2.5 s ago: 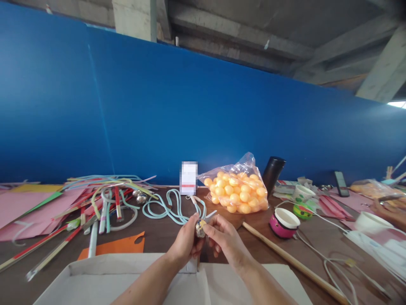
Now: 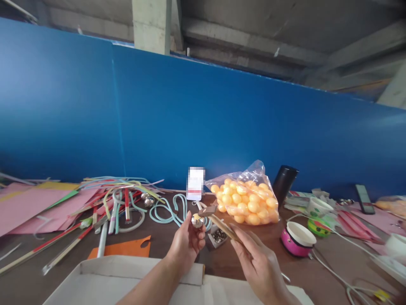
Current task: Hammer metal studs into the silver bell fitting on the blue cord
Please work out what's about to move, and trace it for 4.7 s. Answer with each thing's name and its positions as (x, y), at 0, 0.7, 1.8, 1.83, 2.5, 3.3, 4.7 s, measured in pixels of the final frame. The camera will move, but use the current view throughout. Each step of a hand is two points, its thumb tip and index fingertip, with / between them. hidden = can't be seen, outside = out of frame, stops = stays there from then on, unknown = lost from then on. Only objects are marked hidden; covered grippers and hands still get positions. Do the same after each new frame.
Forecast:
wooden-handled hammer: (241, 241) (246, 245) (246, 244) (246, 244) (246, 245) (245, 246) (245, 249)

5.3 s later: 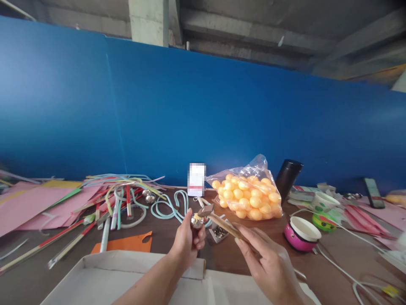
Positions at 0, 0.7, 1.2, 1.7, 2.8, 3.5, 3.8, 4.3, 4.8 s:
wooden-handled hammer: (247, 241) (247, 241) (245, 242) (245, 243) (248, 240) (247, 241) (252, 239) (290, 251) (283, 265)
right hand: (243, 243)/(236, 225) (242, 242)/(234, 227) (241, 242)/(233, 228) (241, 243)/(232, 229) (243, 241)/(236, 226) (242, 241)/(234, 228) (247, 237)/(240, 224) (285, 250)/(275, 245) (250, 231)/(245, 228)

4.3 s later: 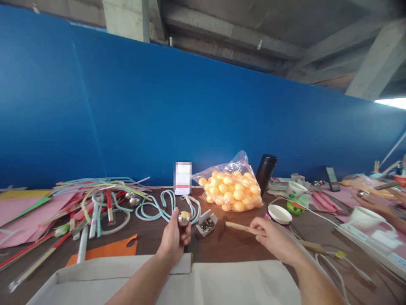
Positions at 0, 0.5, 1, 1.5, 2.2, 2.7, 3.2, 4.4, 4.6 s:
wooden-handled hammer: (266, 235) (261, 249) stops
small metal stud: hidden hidden hidden hidden (205, 215) (192, 221) stops
left hand: (178, 207)/(191, 217) (180, 207)/(193, 218) (181, 209)/(193, 221) (181, 208)/(195, 221) (180, 207)/(192, 219) (182, 208)/(190, 222) (183, 209)/(191, 226) stops
right hand: (263, 235)/(256, 232) (233, 222)/(229, 220) (212, 221)/(211, 224) (211, 220)/(209, 222) (207, 215)/(207, 217) (194, 219)/(194, 220) stops

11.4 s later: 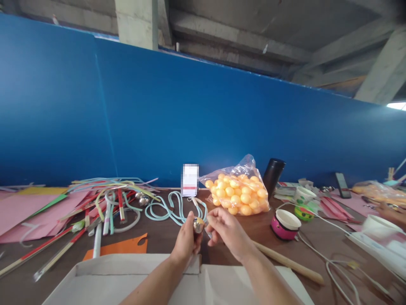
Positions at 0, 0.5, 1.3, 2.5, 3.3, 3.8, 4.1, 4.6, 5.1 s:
wooden-handled hammer: (271, 254) (268, 253) (251, 238) (245, 244) stops
left hand: (192, 212)/(203, 230) (187, 209)/(201, 222) (190, 209)/(200, 222) (192, 210)/(200, 229) (191, 210)/(199, 228) (192, 210)/(199, 230) (193, 210)/(199, 229) (191, 210)/(201, 227) (193, 210)/(200, 224)
right hand: (209, 215)/(210, 219) (254, 245)/(246, 240) (238, 229)/(232, 218) (229, 238)/(222, 224) stops

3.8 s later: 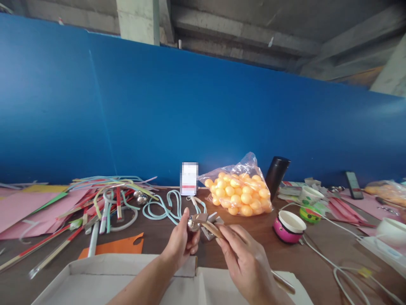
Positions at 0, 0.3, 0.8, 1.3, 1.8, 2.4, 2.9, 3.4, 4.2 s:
left hand: (188, 210)/(195, 230) (189, 210)/(195, 230) (187, 210)/(197, 228) (189, 210)/(196, 225) (188, 210)/(196, 221) (184, 208)/(195, 220) (186, 208)/(193, 223) (185, 208)/(192, 227) (185, 208)/(193, 223)

